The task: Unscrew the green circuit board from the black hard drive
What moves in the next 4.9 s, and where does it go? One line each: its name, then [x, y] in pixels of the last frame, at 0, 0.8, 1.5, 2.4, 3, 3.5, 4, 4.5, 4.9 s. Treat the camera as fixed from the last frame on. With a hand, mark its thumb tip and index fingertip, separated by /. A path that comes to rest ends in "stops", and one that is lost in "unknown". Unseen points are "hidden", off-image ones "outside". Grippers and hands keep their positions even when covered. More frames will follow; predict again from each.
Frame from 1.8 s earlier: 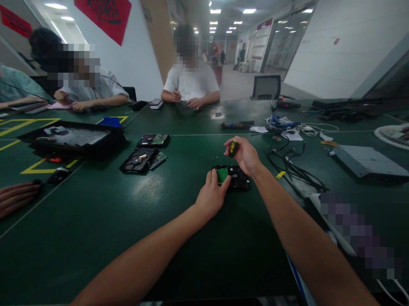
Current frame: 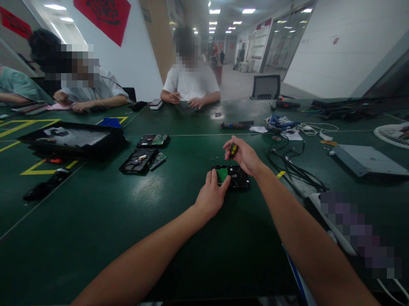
right hand: [233, 135]/[226, 146] [229, 140]/[223, 147] [229, 139]/[228, 145] [226, 140]/[226, 148] [229, 138]/[227, 147] [232, 136]/[223, 149] [230, 138]/[226, 147] [233, 135]/[225, 148] [230, 140]/[224, 144]

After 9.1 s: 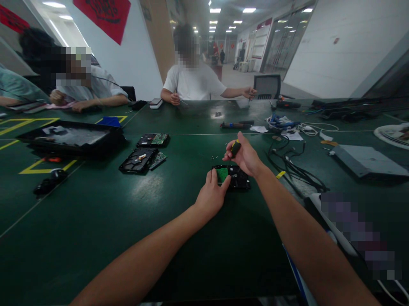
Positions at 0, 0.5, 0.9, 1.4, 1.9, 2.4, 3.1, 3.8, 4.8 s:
right hand: [240, 132]/[229, 148] [232, 139]/[230, 145] [235, 135]/[226, 143] [228, 140]/[233, 139] [229, 142]/[227, 139] [229, 142]/[231, 138] [233, 142]/[234, 136] stops

